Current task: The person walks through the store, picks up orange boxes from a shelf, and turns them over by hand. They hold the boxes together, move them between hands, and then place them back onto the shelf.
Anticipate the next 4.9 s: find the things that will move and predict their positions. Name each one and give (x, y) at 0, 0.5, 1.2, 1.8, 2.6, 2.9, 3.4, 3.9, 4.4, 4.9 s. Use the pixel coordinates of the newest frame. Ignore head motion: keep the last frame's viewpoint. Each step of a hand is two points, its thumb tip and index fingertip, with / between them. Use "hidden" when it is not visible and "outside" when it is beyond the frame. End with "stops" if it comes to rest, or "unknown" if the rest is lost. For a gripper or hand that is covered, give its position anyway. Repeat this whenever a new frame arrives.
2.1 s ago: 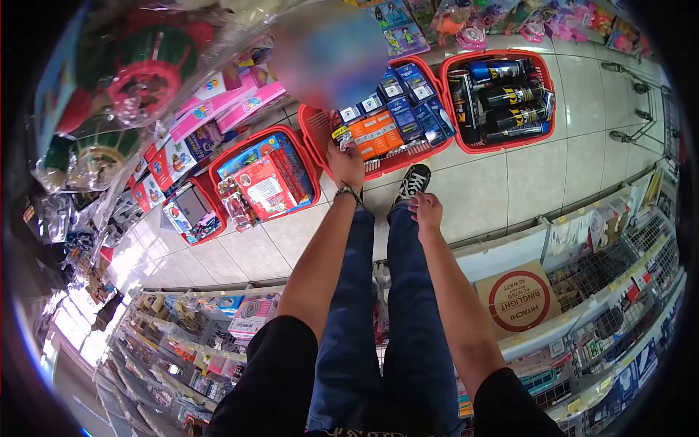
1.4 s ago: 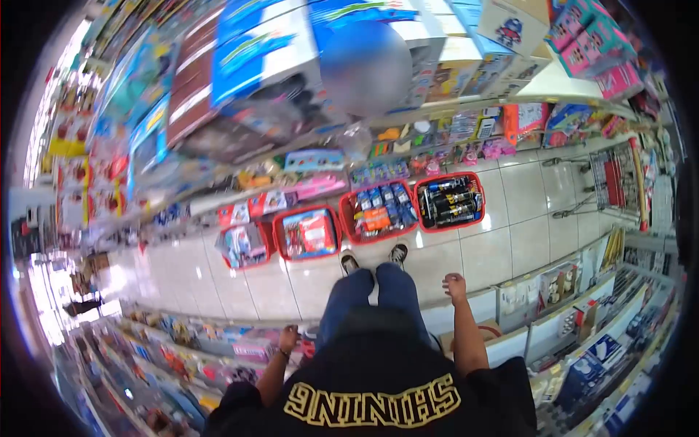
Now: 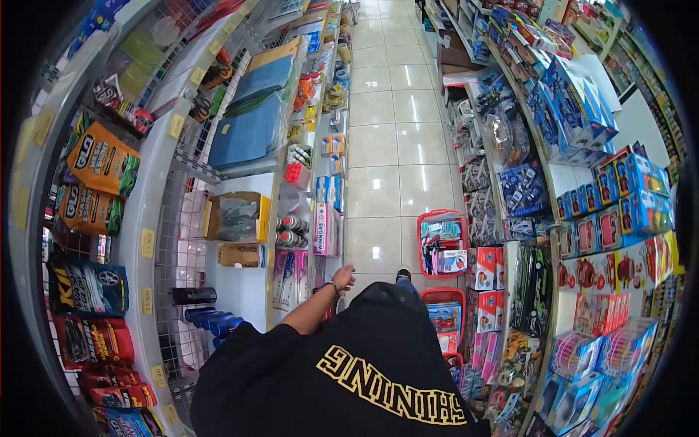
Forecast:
left hand: (352, 264)/(355, 271) (340, 259)/(337, 258) (327, 173)/(323, 178) (368, 119)/(369, 122) (403, 120)/(403, 123) (406, 94)/(408, 98) (394, 43)/(395, 44) (377, 31)/(380, 33) (379, 39)/(387, 42) (356, 38)/(352, 43)
right hand: (447, 352)/(444, 354) (464, 267)/(465, 267) (439, 172)/(439, 177) (441, 78)/(441, 81) (347, 50)/(348, 54) (334, 60)/(334, 64) (349, 44)/(349, 44) (348, 28)/(343, 27) (344, 37)/(347, 39) (349, 35)/(349, 35)

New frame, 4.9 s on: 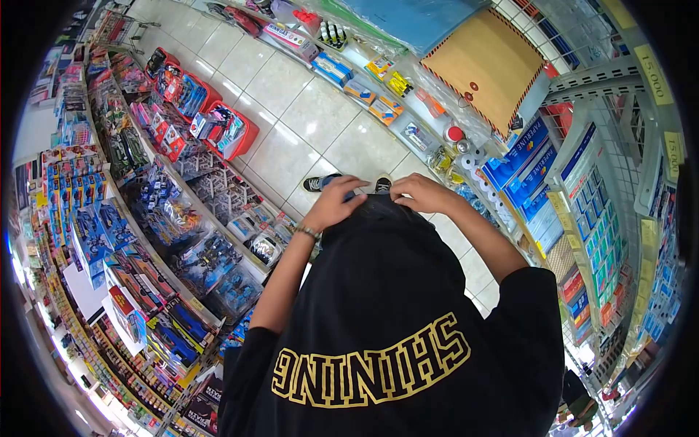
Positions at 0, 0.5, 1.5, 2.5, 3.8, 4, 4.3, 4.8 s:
orange box with white label: hidden hidden hidden (439, 107) (302, 192) (289, 228) (303, 270) (306, 287)
left hand: (366, 197)/(367, 183) (391, 199)/(388, 198) (321, 238)/(323, 243) (302, 289)/(306, 290) (305, 193)/(310, 190) (294, 229)/(295, 228) (306, 270)/(310, 271) (308, 287)/(312, 288)
right hand: (398, 204)/(399, 201) (423, 229)/(425, 227) (422, 160)/(420, 161) (437, 114)/(446, 108) (352, 153)/(354, 140) (412, 134)/(417, 128) (441, 122)/(451, 112) (445, 115)/(456, 103)

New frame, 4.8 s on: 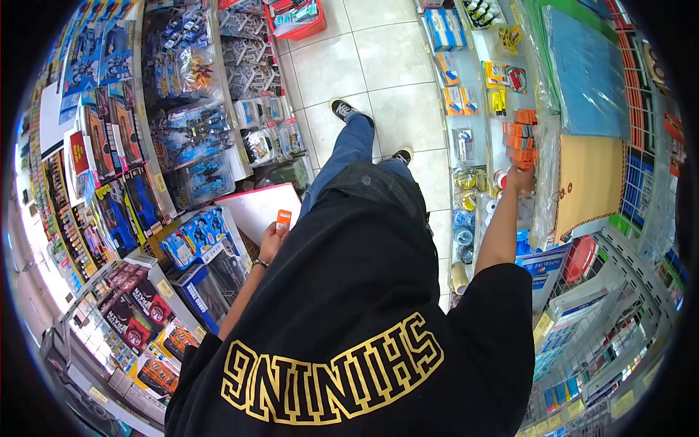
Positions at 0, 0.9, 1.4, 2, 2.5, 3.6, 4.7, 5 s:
orange box with white label: (283, 221) (285, 179) (322, 157) (359, 223) (368, 231) (376, 230) (314, 194) (283, 193)
orange box with grey base: (523, 160) (518, 180) (479, 200) (462, 239) (458, 267) (402, 251) (345, 199) (311, 190)
left hand: (285, 223)/(288, 224) (289, 178)/(292, 179) (325, 158)/(330, 153) (368, 232)/(381, 175) (383, 236)/(395, 189) (397, 256)/(414, 216) (345, 208)/(359, 167) (309, 197)/(319, 164)
right hand: (514, 163)/(529, 163) (510, 177)/(525, 180) (504, 196)/(500, 176) (498, 224)/(483, 207) (468, 256)/(479, 234) (425, 254)/(417, 206) (460, 176)/(457, 178) (492, 161)/(487, 161)

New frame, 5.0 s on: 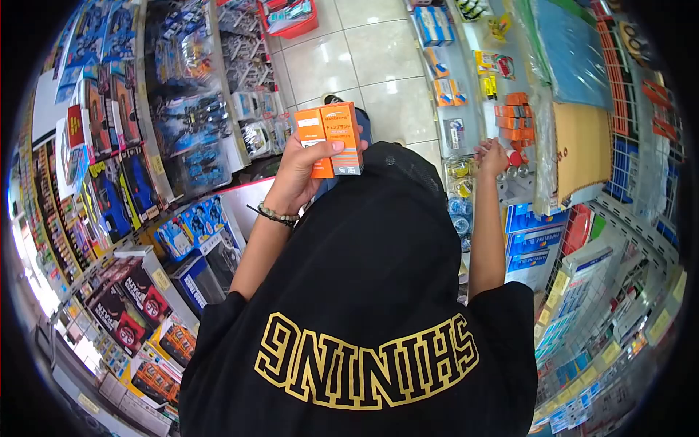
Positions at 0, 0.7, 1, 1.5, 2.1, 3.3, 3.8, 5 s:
orange box with white label: (312, 142) (285, 138) (288, 120) (293, 118) (303, 112) (306, 114) (307, 112) (397, 218)
orange box with grey base: (342, 139) (308, 134) (311, 117) (316, 114) (326, 109) (329, 110) (330, 107) (405, 254)
orange box with loose flap: hidden hidden hidden (507, 113) (508, 113) (506, 118) (507, 118) (444, 258)
left hand: (343, 142)/(348, 116) (310, 137)/(306, 120) (315, 117)/(310, 103) (319, 115)/(314, 101) (330, 108)/(325, 98) (335, 111)/(330, 99) (334, 107)/(331, 95) (382, 269)/(421, 236)
right hand: (490, 136)/(485, 138) (505, 112)/(516, 113) (503, 114)/(514, 115) (504, 116)/(514, 117) (505, 120)/(513, 119) (508, 129)/(513, 122) (507, 130)/(514, 127) (447, 282)/(458, 271)

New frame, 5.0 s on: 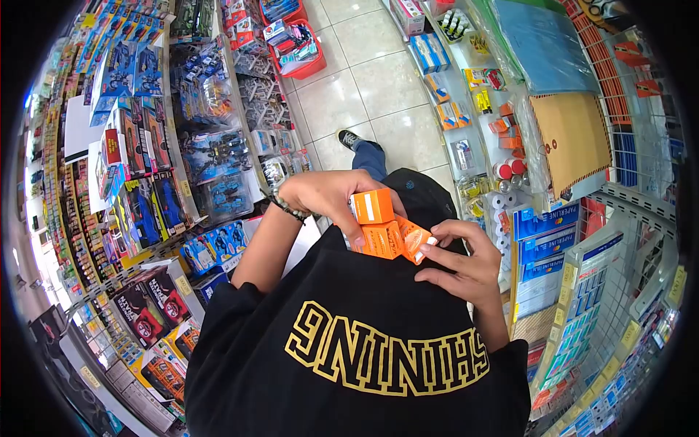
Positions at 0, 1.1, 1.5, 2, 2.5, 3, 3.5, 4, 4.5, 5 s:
orange box with white label: (371, 209) (376, 189) (379, 182) (379, 178) (391, 177) (381, 172) (367, 170) (385, 189) (390, 193) (394, 195)
orange box with grey base: (381, 239) (398, 213) (405, 204) (405, 194) (413, 192) (410, 183) (446, 190) (467, 211) (452, 220) (460, 215)
orange box with loose flap: (414, 239) (428, 191) (431, 175) (432, 187) (419, 182) (403, 178) (389, 173) (414, 197) (413, 203) (415, 204)
left hand: (359, 251)/(397, 225) (387, 232)/(405, 203) (400, 216)/(413, 175) (405, 199)/(413, 174) (410, 200)/(414, 168) (406, 191)/(408, 159) (381, 177)/(402, 156) (409, 218)/(413, 193) (418, 214)/(423, 190) (404, 171)/(423, 174)
right hand: (423, 265)/(424, 246) (439, 203)/(447, 180) (443, 194)/(444, 163) (451, 174)/(447, 155) (415, 194)/(426, 160) (417, 181)/(425, 150) (468, 169)/(426, 148) (458, 226)/(453, 186) (443, 239)/(440, 203) (461, 224)/(451, 190)

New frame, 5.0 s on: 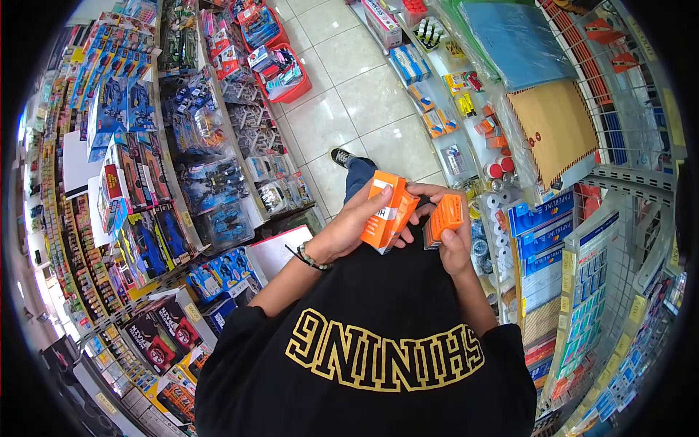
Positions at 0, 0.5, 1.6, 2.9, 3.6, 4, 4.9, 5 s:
orange box with white label: (382, 208) (392, 206) (393, 196) (317, 177) (289, 173) (288, 171) (285, 161) (284, 160)
orange box with grey base: (446, 219) (445, 204) (423, 203) (304, 182) (278, 177) (276, 175) (274, 167) (274, 165)
left hand: (388, 185)/(408, 185) (407, 191)/(412, 166) (404, 181)/(400, 157) (314, 171)/(309, 151) (280, 165)/(278, 155) (280, 162)/(276, 152) (280, 153)/(277, 143) (280, 152)/(277, 143)
right hand: (448, 227)/(435, 196) (469, 185)/(431, 163) (439, 184)/(428, 175) (479, 138)/(486, 134) (485, 131)/(487, 127) (485, 132)/(487, 131) (487, 128)/(492, 126) (485, 128)/(493, 127)

